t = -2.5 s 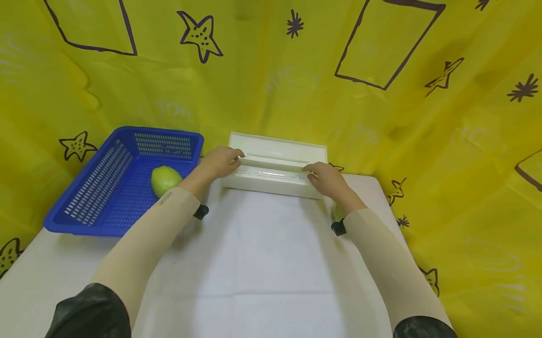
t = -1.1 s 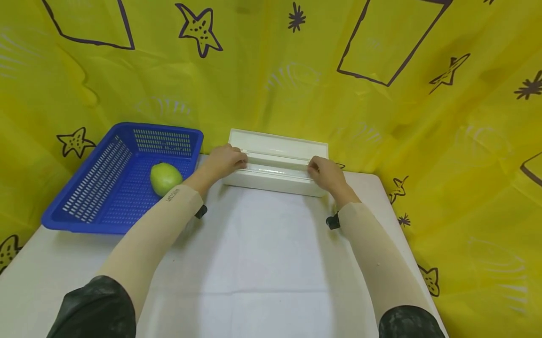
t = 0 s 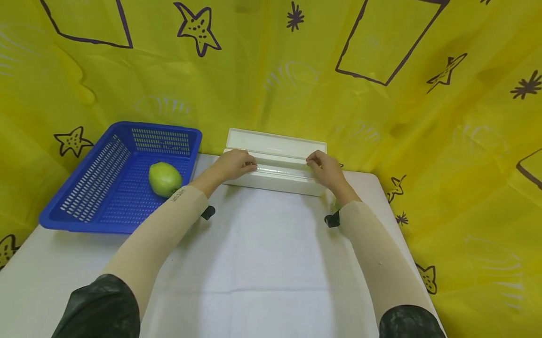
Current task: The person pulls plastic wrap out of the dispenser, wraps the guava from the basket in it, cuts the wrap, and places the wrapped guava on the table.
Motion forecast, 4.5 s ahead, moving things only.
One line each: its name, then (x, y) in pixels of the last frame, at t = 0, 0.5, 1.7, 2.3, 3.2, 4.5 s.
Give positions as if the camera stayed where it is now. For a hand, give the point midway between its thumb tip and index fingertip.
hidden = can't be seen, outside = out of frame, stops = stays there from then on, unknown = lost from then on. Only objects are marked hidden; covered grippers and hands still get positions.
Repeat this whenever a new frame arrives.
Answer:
clear plastic wrap sheet: (278, 169) (279, 167) (277, 166) (280, 163) (280, 158) (285, 147)
left hand: (259, 169) (256, 165) (240, 160) (244, 151) (243, 142) (243, 122)
right hand: (312, 161) (317, 157) (321, 153) (326, 155) (332, 150) (343, 137)

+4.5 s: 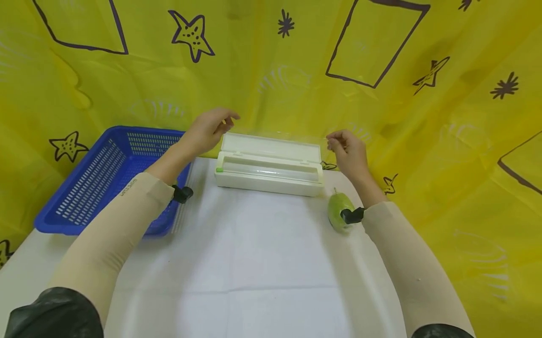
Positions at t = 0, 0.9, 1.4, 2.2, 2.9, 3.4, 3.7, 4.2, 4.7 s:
clear plastic wrap sheet: (278, 148) (278, 147) (278, 144) (280, 140) (282, 136) (285, 134) (286, 132) (287, 130) (287, 146)
left hand: (237, 124) (231, 124) (232, 119) (232, 111) (232, 102) (232, 97) (231, 94) (231, 88) (235, 122)
right hand: (334, 138) (339, 133) (344, 128) (353, 122) (365, 116) (373, 113) (376, 110) (381, 107) (390, 127)

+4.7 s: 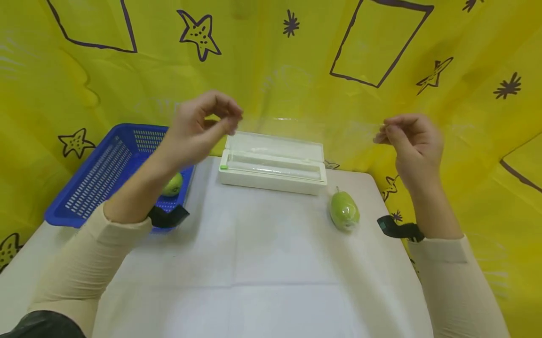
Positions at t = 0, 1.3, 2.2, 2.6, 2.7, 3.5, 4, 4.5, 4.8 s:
clear plastic wrap sheet: (292, 144) (260, 231) (266, 234) (267, 231) (267, 229) (270, 230) (259, 222) stops
left hand: (242, 120) (227, 272) (226, 287) (229, 282) (231, 276) (259, 258) (235, 228) (148, 160) (151, 158)
right hand: (393, 126) (337, 278) (324, 290) (321, 282) (320, 279) (312, 271) (303, 251) (221, 193) (179, 176)

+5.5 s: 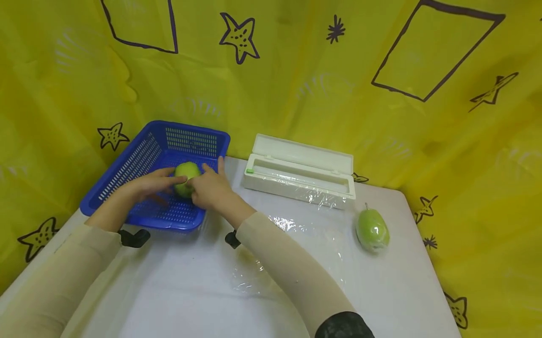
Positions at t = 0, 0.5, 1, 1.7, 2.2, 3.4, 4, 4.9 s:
green guava: (187, 179) (182, 181) (194, 179) (245, 188) (272, 208) (299, 236) (302, 237) (303, 239)
left hand: (184, 174) (184, 175) (194, 173) (236, 184) (266, 205) (296, 233) stops
right hand: (195, 188) (195, 183) (201, 177) (254, 191) (286, 211) (311, 239) (313, 240) (314, 241)

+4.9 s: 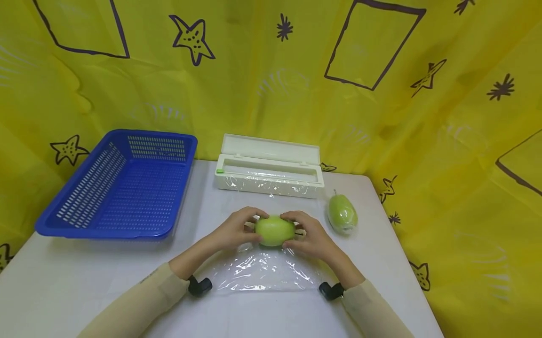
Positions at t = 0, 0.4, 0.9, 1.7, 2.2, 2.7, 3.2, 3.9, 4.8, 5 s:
clear plastic wrap sheet: (269, 253) (269, 253) (269, 253) (269, 253) (271, 243) (271, 241) (270, 232) (270, 217) (270, 211) (270, 212)
left hand: (269, 228) (270, 223) (269, 222) (229, 298) (224, 295) (222, 281) (221, 261) (223, 233) (227, 203) (228, 204)
right hand: (286, 231) (287, 226) (288, 225) (323, 288) (327, 291) (322, 289) (328, 272) (330, 245) (325, 217) (322, 215)

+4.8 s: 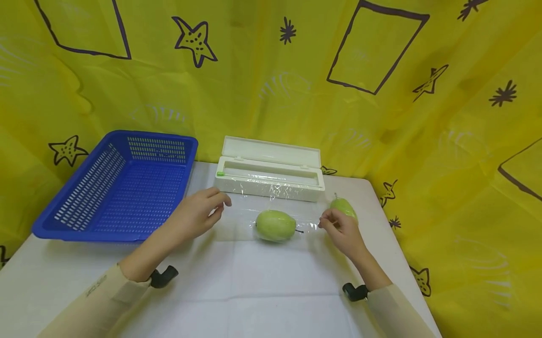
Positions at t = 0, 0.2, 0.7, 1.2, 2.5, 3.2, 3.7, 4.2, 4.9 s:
clear plastic wrap sheet: (274, 217) (274, 218) (273, 218) (278, 220) (276, 219) (278, 219) (269, 223) (260, 224) (272, 219)
left hand: (228, 206) (228, 207) (242, 219) (283, 212) (281, 209) (279, 217) (275, 215) (274, 243) (274, 218)
right hand: (326, 221) (323, 218) (315, 216) (315, 214) (288, 210) (295, 201) (276, 229) stops

